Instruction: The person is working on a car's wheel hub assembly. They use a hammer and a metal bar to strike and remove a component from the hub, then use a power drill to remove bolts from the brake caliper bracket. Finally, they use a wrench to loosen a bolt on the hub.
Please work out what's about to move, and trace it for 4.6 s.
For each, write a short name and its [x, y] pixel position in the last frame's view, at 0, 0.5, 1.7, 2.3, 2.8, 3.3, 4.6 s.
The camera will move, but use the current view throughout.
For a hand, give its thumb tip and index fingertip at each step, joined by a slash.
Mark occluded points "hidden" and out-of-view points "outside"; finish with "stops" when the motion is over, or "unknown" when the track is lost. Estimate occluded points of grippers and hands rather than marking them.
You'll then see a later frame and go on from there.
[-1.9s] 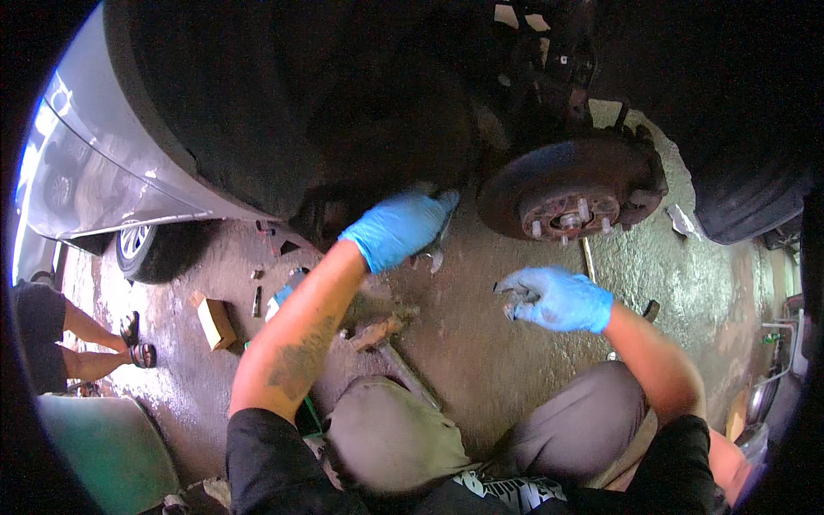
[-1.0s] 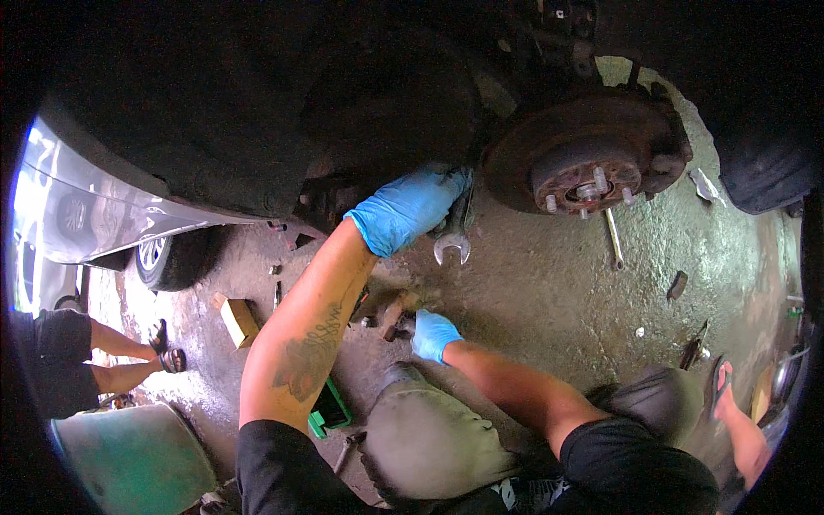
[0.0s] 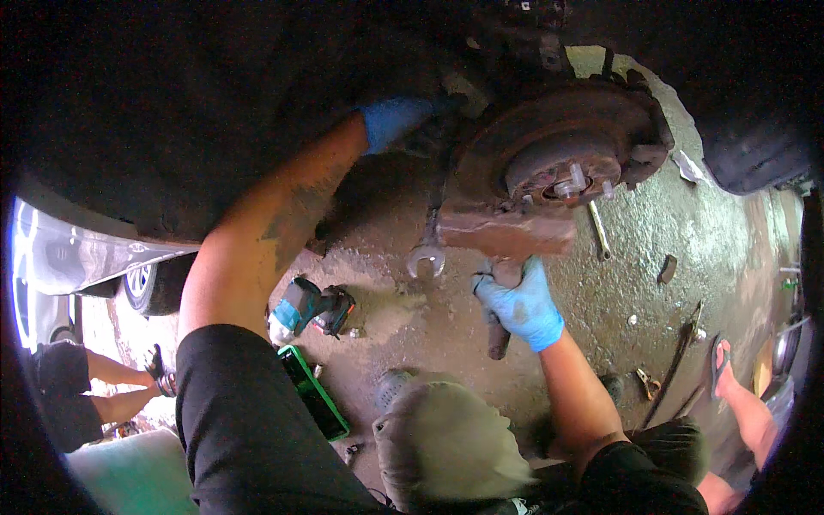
rusty sledge hammer: [506, 257] [499, 256] [531, 234] [439, 194] [386, 210] [412, 231] [600, 221]
large silver combination wrench: [434, 212] [426, 224] [422, 216] [357, 270] [357, 270] [357, 270] [458, 225]
left hand: [438, 104]/[449, 97] [434, 107]/[445, 97] [427, 111]/[436, 101] [371, 262]/[386, 262] [399, 392]/[398, 376] [381, 349]/[385, 347] [460, 115]/[470, 112]
right hand: [478, 280]/[487, 267] [474, 276]/[493, 246] [493, 255]/[508, 242] [407, 197]/[446, 173] [413, 242]/[469, 222] [442, 262]/[499, 232] [560, 227]/[559, 220]

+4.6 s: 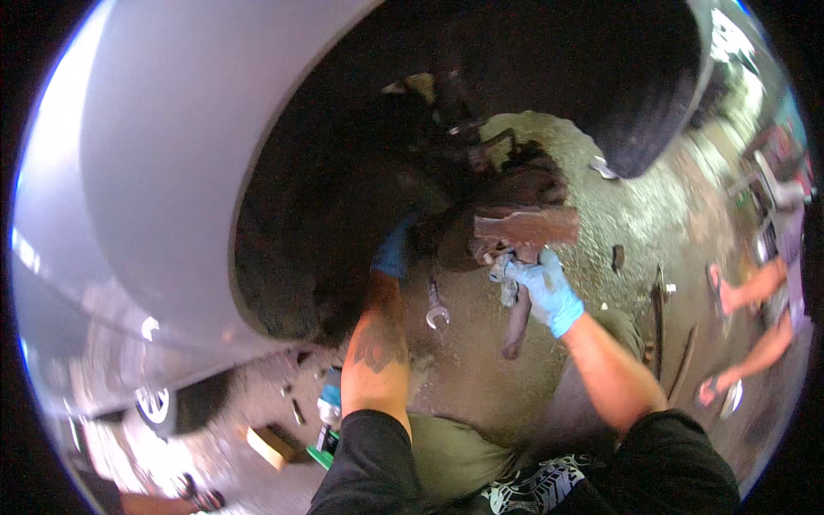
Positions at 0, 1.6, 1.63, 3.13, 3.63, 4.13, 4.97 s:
rusty sledge hammer: [525, 251] [460, 305] [468, 305] [492, 313] [488, 311] [493, 319] [430, 324]
large silver combination wrench: [434, 291] [390, 292] [391, 291] [387, 280] [384, 276] [386, 277] [398, 279]
left hand: [412, 209]/[417, 203] [381, 211]/[390, 219] [382, 210]/[391, 217] [398, 205]/[403, 211] [399, 206]/[403, 212] [409, 207]/[413, 215] [389, 212]/[391, 215]
right hand: [505, 264]/[504, 260] [446, 318]/[448, 316] [455, 317]/[457, 315] [462, 316]/[470, 305] [457, 320]/[458, 310] [442, 323]/[440, 316] [439, 339]/[441, 335]

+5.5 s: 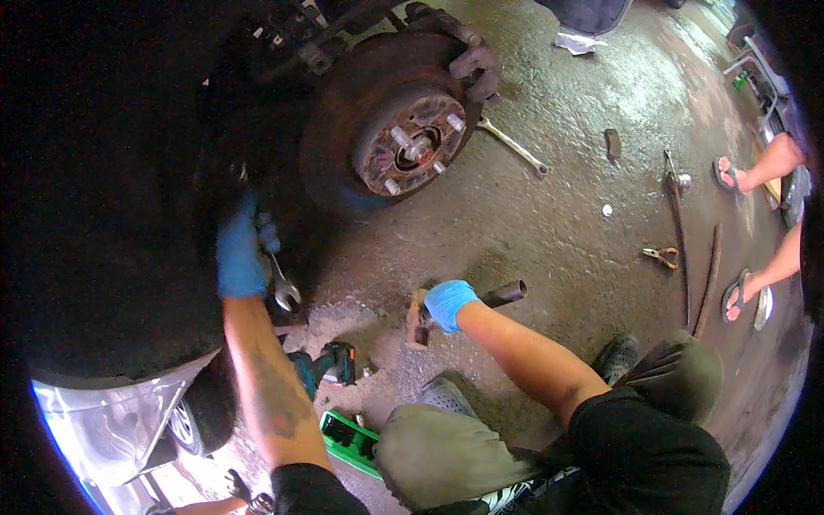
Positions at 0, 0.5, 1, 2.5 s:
rusty sledge hammer: [444, 312] [468, 314] stops
large silver combination wrench: [273, 264] [502, 367] stops
slim silver combination wrench: [514, 147] [514, 147] [514, 147] [486, 226]
left hand: [260, 202]/[269, 211] [367, 216]/[372, 208] [376, 152]/[381, 152] [430, 234]/[424, 238]
right hand: [444, 319]/[442, 313] [525, 205]/[531, 207] [582, 84]/[599, 89] [504, 236]/[507, 233]

